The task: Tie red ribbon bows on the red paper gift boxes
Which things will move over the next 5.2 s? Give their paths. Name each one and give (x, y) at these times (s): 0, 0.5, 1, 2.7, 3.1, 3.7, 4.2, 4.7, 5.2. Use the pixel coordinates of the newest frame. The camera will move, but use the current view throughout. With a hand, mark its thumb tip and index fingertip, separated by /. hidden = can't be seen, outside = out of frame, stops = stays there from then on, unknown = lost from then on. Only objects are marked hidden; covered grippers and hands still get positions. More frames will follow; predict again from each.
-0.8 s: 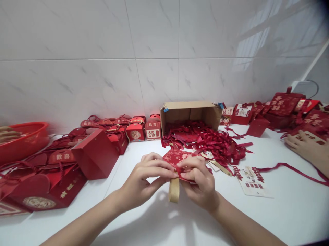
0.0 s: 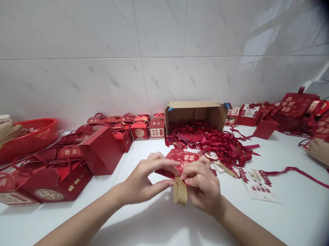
red floral gift box with gold loop handle: (181, 162) (186, 163) (182, 166) (221, 147) (297, 137) outside stops
flat dark red handle strip: hidden hidden hidden (136, 181) (136, 181) (136, 181) (131, 194) (152, 211) (162, 210)
left hand: (173, 184)/(181, 171) (175, 186)/(182, 178) (169, 170)/(179, 173) (169, 168)/(163, 150) (170, 166)/(165, 150) (155, 170)/(153, 164) (146, 172)/(146, 170) (162, 185)/(159, 181) (165, 180)/(158, 180)
right hand: (186, 177)/(189, 188) (189, 179)/(191, 190) (181, 175)/(186, 181) (223, 158)/(223, 147) (276, 149)/(291, 143) (189, 163)/(182, 153) (171, 175)/(167, 172) (165, 176)/(165, 174) (164, 180)/(161, 177)

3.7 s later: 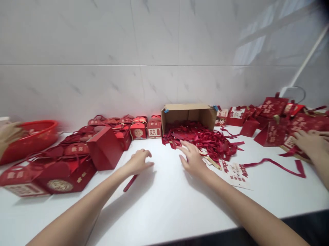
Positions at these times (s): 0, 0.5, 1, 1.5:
flat dark red handle strip: (131, 182) (132, 183) (152, 192) (160, 189)
left hand: (153, 163)/(151, 159) (145, 166)/(145, 165) (159, 174)/(156, 172) (162, 169)/(155, 171)
right hand: (182, 156)/(176, 149) (167, 167)/(163, 165) (162, 167)/(161, 166) (161, 168)/(158, 167)

